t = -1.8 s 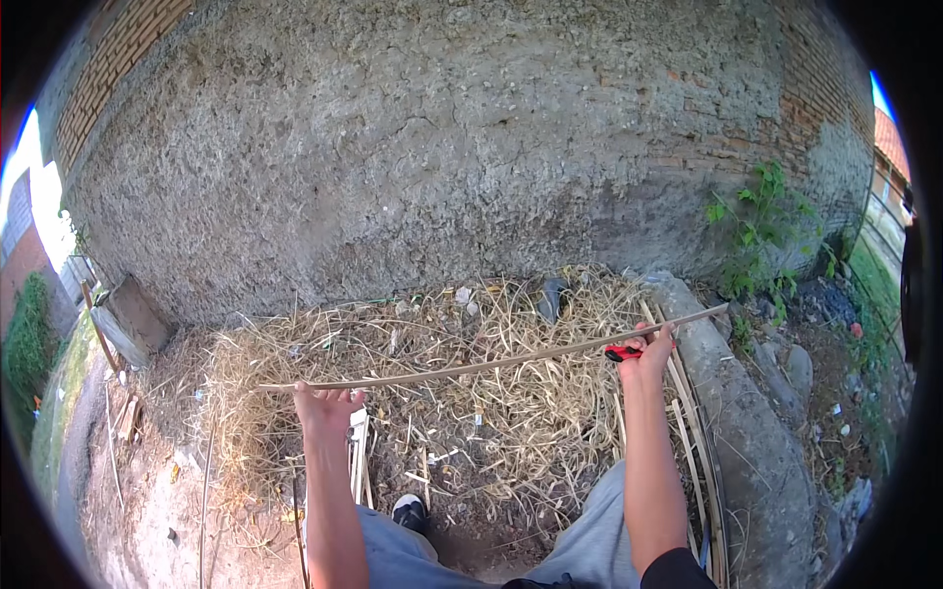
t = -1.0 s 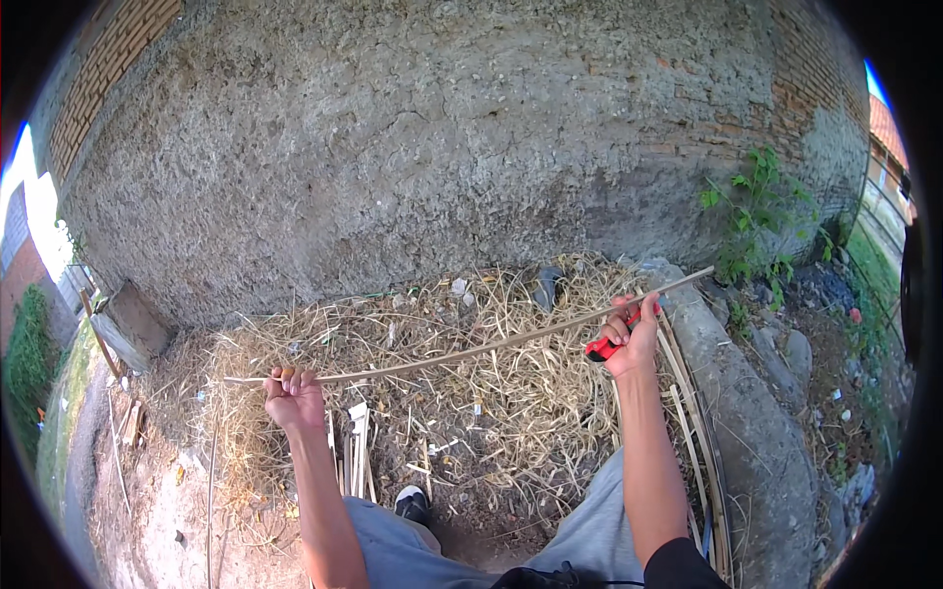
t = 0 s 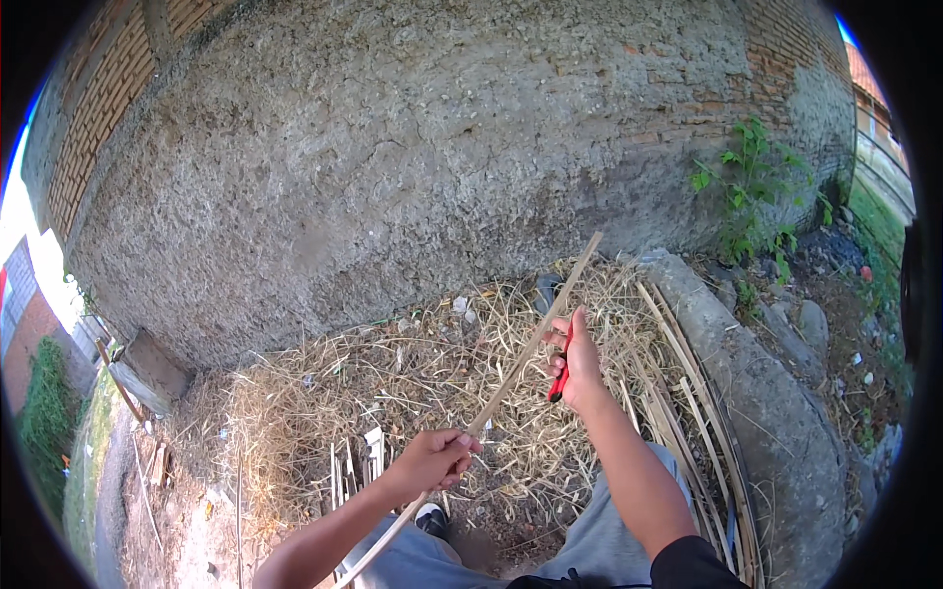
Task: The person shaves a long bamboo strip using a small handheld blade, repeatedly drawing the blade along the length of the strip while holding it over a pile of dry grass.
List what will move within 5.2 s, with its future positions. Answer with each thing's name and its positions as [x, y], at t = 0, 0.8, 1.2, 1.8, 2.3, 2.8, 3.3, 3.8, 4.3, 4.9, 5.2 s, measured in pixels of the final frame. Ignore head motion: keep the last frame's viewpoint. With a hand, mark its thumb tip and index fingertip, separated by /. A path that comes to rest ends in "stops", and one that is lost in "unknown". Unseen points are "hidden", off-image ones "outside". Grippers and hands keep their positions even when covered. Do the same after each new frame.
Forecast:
long bamboo strip: [474, 428] [460, 430] [461, 437] [466, 455] [472, 455] [476, 453] [473, 453] [474, 455] [474, 462] [462, 476] [467, 471]
red utility knife: [563, 368] [494, 416] [498, 430] [502, 434] [534, 399] [510, 437] [515, 436] [512, 436] [515, 416] [581, 396] [569, 424]
left hand: [468, 439]/[478, 453] [458, 432]/[476, 439] [459, 435]/[476, 446] [466, 442]/[474, 455] [473, 452]/[485, 469] [473, 453]/[486, 467] [470, 451]/[479, 468] [473, 451]/[482, 470] [473, 461]/[480, 479] [457, 476]/[467, 492] [463, 472]/[475, 486]
right hand: [581, 311]/[550, 322] [489, 420]/[482, 402] [489, 434]/[489, 421] [488, 435]/[495, 430] [520, 399]/[527, 396] [498, 441]/[511, 436] [503, 438]/[516, 434] [500, 440]/[512, 435] [502, 421]/[512, 416] [567, 370]/[565, 385] [551, 426]/[565, 421]

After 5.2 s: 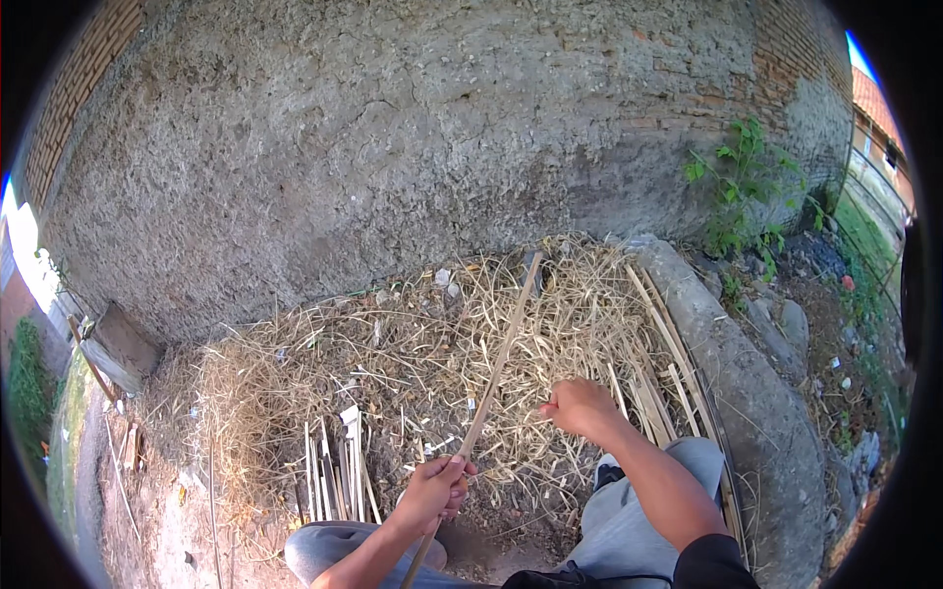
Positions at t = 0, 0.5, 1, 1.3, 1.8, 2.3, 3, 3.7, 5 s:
long bamboo strip: [463, 458] [472, 455] [475, 470] [473, 471] [463, 472] [458, 475] [426, 473] [453, 474] [452, 478]
red utility knife: [567, 406] [523, 413] [536, 395] [535, 395] [523, 396] [520, 394] [550, 373] [553, 375] [533, 432]
left hand: [459, 459]/[471, 474] [465, 456]/[480, 473] [470, 466]/[476, 491] [469, 474]/[474, 498] [460, 475]/[461, 496] [457, 477]/[461, 497] [420, 469]/[426, 490] [452, 475]/[463, 494] [466, 481]/[469, 481]
right hand: [548, 409]/[562, 403] [508, 419]/[520, 413] [517, 404]/[526, 404] [522, 398]/[533, 396] [511, 398]/[520, 395] [508, 395]/[520, 394] [538, 378]/[548, 382] [542, 385]/[553, 361] [520, 435]/[531, 431]

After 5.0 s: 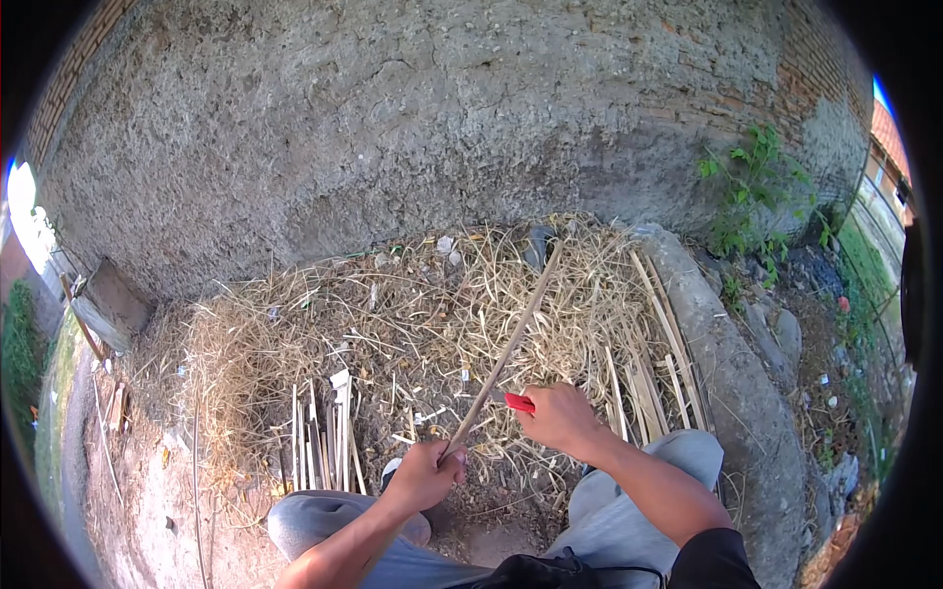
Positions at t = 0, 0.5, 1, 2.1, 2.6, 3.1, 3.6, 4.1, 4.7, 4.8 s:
long bamboo strip: [448, 451] [473, 432] [481, 434] [494, 450] [475, 435] [475, 472] [459, 500] [422, 555] [401, 529] [414, 508]
red utility knife: [535, 408] [522, 410] [530, 407] [561, 366] [532, 397] [557, 363] [555, 363] [555, 369] [528, 386] [516, 404]
left hand: [463, 455]/[465, 455] [481, 438]/[483, 451] [487, 434]/[483, 444] [495, 457]/[489, 463] [477, 443]/[479, 453] [479, 480]/[473, 492] [461, 509]/[461, 511] [415, 574]/[414, 573] [402, 540]/[412, 550] [406, 513]/[418, 524]
right hand: [521, 410]/[532, 407] [514, 413]/[520, 411] [514, 411]/[520, 413] [551, 368]/[555, 368] [522, 405]/[525, 404] [546, 368]/[548, 367] [547, 363]/[547, 365] [547, 362]/[545, 368] [521, 394]/[528, 394] [509, 407]/[516, 405]

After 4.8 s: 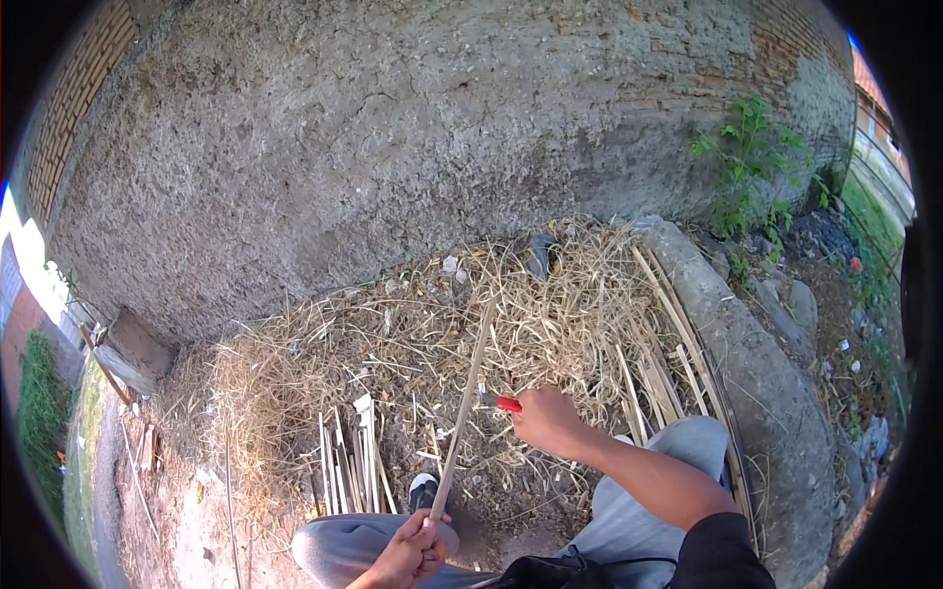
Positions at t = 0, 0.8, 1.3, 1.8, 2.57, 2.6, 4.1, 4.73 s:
long bamboo strip: [436, 512] [479, 501] [477, 524] [468, 544] [435, 537] [435, 536] [441, 535] [466, 513]
red utility knife: [528, 409] [541, 396] [553, 377] [555, 380] [553, 378] [554, 378] [577, 345] [580, 345]
left hand: [428, 518]/[440, 527] [481, 506]/[486, 514] [478, 536]/[484, 545] [468, 560]/[477, 556] [432, 545]/[441, 556] [433, 543]/[441, 555] [428, 547]/[434, 543] [508, 454]/[509, 450]
right hand: [520, 413]/[528, 411] [534, 405]/[535, 408] [542, 380]/[543, 384] [545, 383]/[547, 381] [541, 381]/[551, 383] [540, 382]/[551, 386] [547, 321]/[546, 330] [553, 321]/[550, 328]

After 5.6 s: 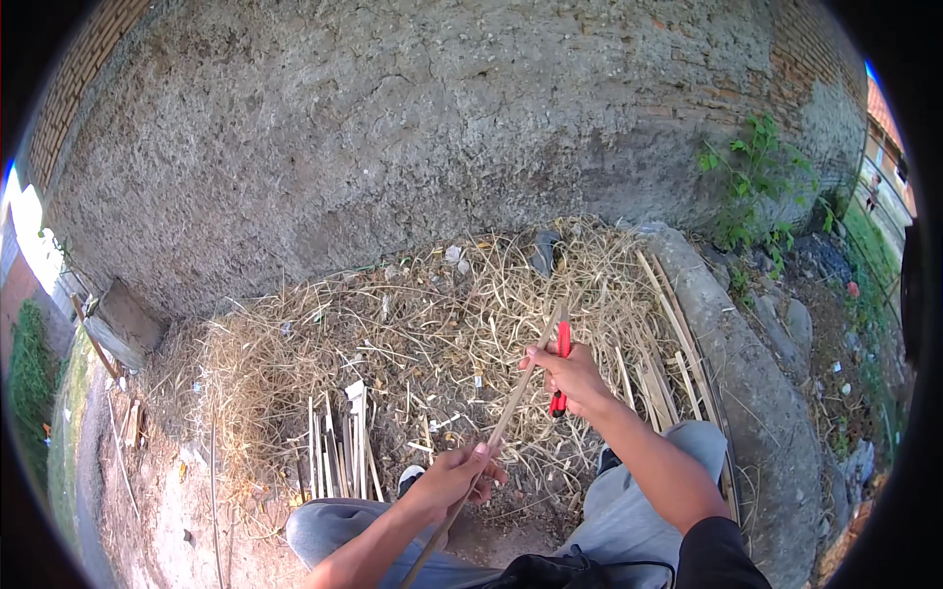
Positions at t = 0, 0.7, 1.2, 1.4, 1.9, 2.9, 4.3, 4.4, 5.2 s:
long bamboo strip: [452, 515] [446, 480] [453, 483] [451, 498] [443, 521] [443, 501] [437, 512] [438, 512] [423, 515]
red utility knife: [561, 367] [515, 410] [513, 412] [531, 386] [570, 345] [537, 387] [541, 379] [545, 379] [613, 337]
left hand: [485, 446]/[499, 458] [461, 431]/[479, 448] [466, 439]/[476, 462] [469, 452]/[477, 477] [467, 480]/[470, 506] [461, 466]/[459, 461] [459, 474]/[462, 476] [461, 474]/[462, 477] [445, 480]/[445, 485]
right hand: [533, 347]/[530, 357] [509, 411]/[511, 394] [502, 418]/[513, 410] [517, 392]/[528, 388] [565, 345]/[569, 350] [525, 391]/[535, 392] [529, 380]/[545, 384] [531, 383]/[548, 388] [598, 330]/[604, 340]

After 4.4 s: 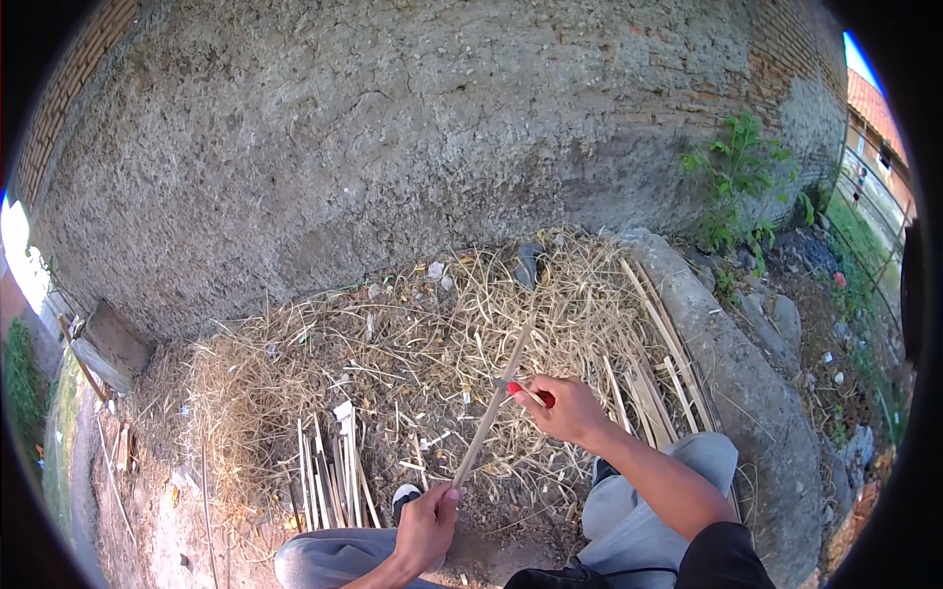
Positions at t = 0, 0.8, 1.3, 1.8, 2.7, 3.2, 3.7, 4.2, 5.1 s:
long bamboo strip: [433, 532] [418, 535] [428, 530] [429, 543] [432, 537] [447, 521] [486, 485] [461, 468] [464, 462]
red utility knife: [533, 395] [600, 349] [540, 387] [542, 390] [560, 387] [543, 395] [559, 377] [526, 400] [516, 428]
left hand: [454, 494]/[455, 496] [439, 500]/[439, 505] [446, 492]/[450, 496] [451, 506]/[456, 514] [462, 465]/[479, 477] [481, 441]/[506, 450] [476, 468]/[486, 480] [457, 464]/[475, 474] [460, 469]/[475, 476]
right hand: [520, 400]/[537, 403] [585, 343]/[591, 352] [528, 388]/[539, 393] [528, 391]/[538, 390] [535, 375]/[541, 386] [519, 380]/[517, 396] [539, 363]/[533, 375] [516, 400]/[518, 392] [506, 434]/[509, 426]

